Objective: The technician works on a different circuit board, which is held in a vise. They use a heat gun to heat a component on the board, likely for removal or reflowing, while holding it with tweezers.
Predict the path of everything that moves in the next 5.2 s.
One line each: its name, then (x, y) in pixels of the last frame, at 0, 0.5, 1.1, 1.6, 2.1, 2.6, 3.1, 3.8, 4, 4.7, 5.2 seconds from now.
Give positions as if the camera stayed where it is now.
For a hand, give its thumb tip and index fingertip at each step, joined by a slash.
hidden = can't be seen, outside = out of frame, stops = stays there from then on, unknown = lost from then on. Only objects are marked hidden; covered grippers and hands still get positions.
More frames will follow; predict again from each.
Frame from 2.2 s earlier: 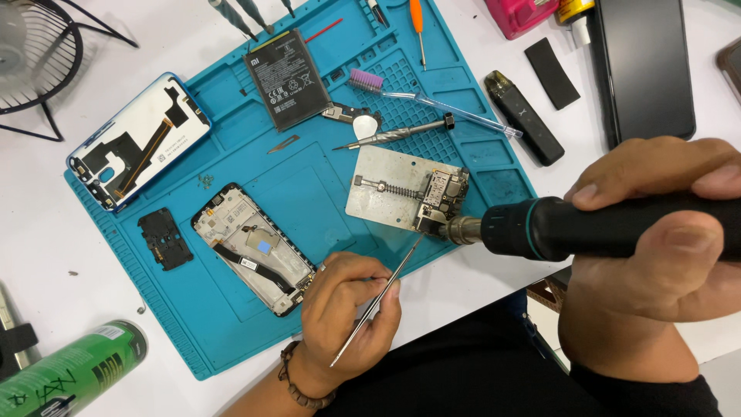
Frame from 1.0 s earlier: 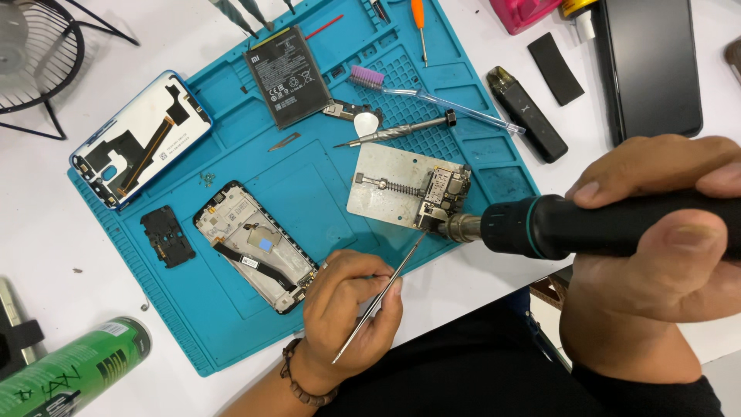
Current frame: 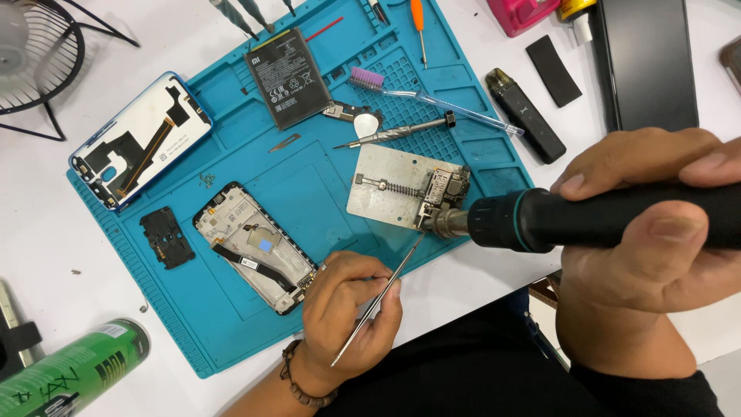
black heat gun with teal ring: (578, 220) (573, 222) (579, 225) (577, 225) (582, 222) (587, 224) (592, 229) (602, 234) (600, 230) (600, 229) (596, 226)
right hand: (677, 210)/(683, 166) (676, 214)/(679, 166) (671, 211)/(672, 171) (669, 213)/(677, 173) (678, 211)/(684, 168) (692, 212)/(694, 168) (715, 223)/(706, 176) (722, 229)/(720, 178) (716, 225)/(719, 178) (712, 220)/(712, 176) (715, 215)/(711, 171)

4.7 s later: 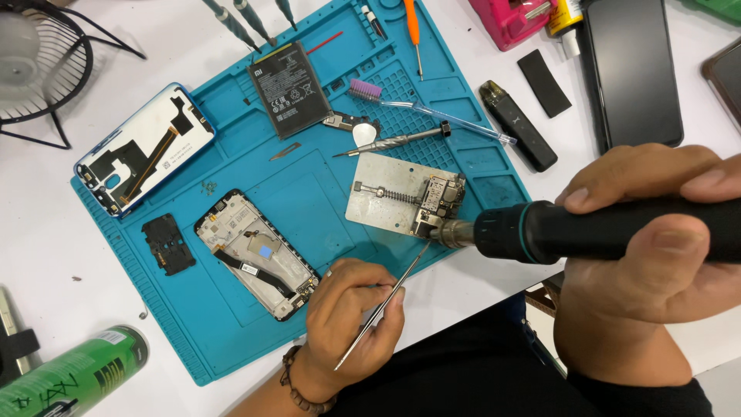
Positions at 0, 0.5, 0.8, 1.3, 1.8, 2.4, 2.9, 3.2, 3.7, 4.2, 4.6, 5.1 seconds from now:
right hand: (682, 223)/(684, 183) (684, 218)/(683, 178) (672, 223)/(680, 182) (672, 217)/(681, 181) (661, 220)/(672, 181) (664, 215)/(675, 176) (666, 219)/(674, 176) (655, 210)/(665, 177) (660, 207)/(670, 177) (659, 197)/(666, 171) (654, 206)/(665, 174) (661, 209)/(670, 181)

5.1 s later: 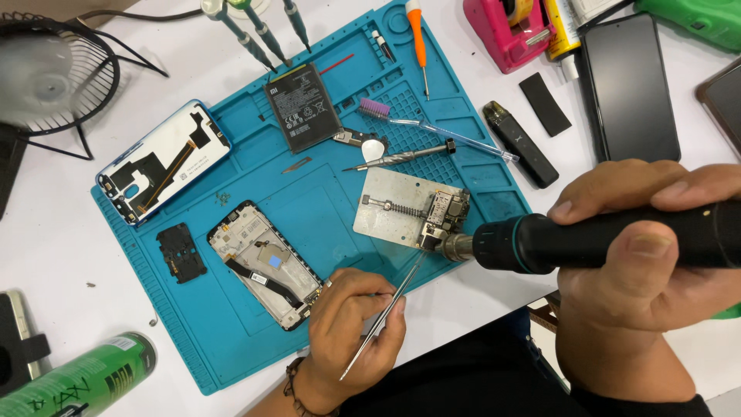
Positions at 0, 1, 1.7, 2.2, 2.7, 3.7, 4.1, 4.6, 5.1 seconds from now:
right hand: (653, 223)/(663, 198) (662, 225)/(669, 193) (656, 217)/(663, 190) (657, 222)/(663, 196) (659, 224)/(659, 192) (667, 230)/(666, 195) (664, 232)/(667, 194) (682, 237)/(684, 197) (656, 234)/(657, 195)

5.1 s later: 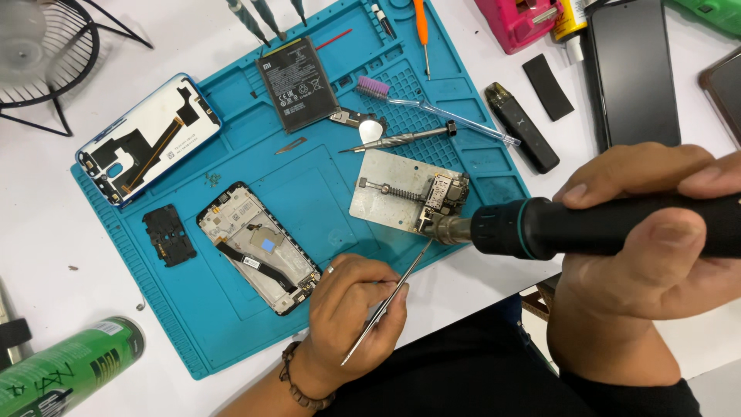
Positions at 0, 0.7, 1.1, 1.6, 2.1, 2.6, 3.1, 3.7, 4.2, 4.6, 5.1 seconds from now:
right hand: (681, 213)/(677, 175) (684, 204)/(678, 171) (672, 199)/(668, 173) (671, 194)/(666, 166) (682, 198)/(676, 168) (674, 202)/(667, 172) (668, 193)/(666, 170) (670, 195)/(667, 172) (685, 199)/(683, 173) (677, 199)/(672, 173) (667, 202)/(667, 175)

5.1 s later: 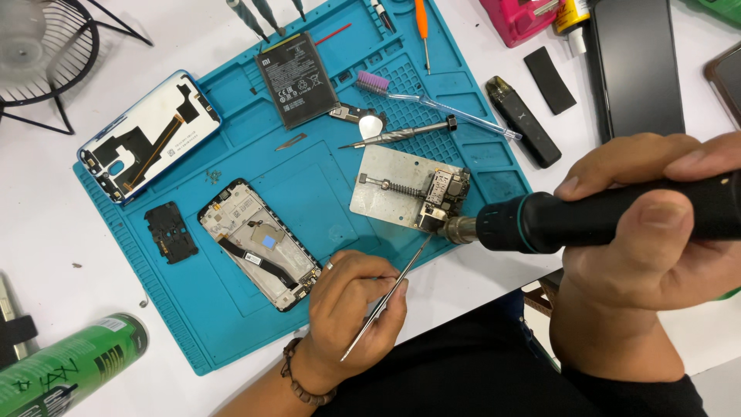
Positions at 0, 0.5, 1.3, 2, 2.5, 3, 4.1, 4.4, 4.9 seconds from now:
right hand: (666, 192)/(667, 165) (667, 184)/(664, 168) (676, 187)/(664, 164) (671, 190)/(658, 167) (669, 189)/(668, 162) (695, 193)/(689, 164) (683, 194)/(675, 165) (678, 187)/(672, 162) (676, 189)/(671, 158)

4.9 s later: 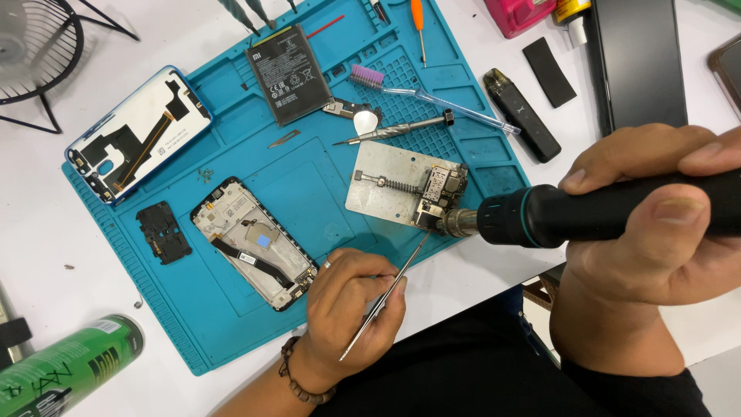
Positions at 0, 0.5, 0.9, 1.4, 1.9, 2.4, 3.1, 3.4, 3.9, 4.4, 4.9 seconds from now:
black heat gun with teal ring: (585, 214) (583, 211) (572, 208) (565, 208) (562, 207) (561, 207) (562, 208) (563, 209) (581, 216) stops
right hand: (683, 188)/(677, 154) (681, 185)/(675, 152) (672, 184)/(661, 153) (663, 179)/(651, 152) (655, 179)/(651, 149) (654, 178)/(647, 151) (658, 181)/(654, 151) (656, 183)/(651, 156) (696, 196)/(682, 157) (696, 196)/(683, 163) (692, 189)/(682, 154)

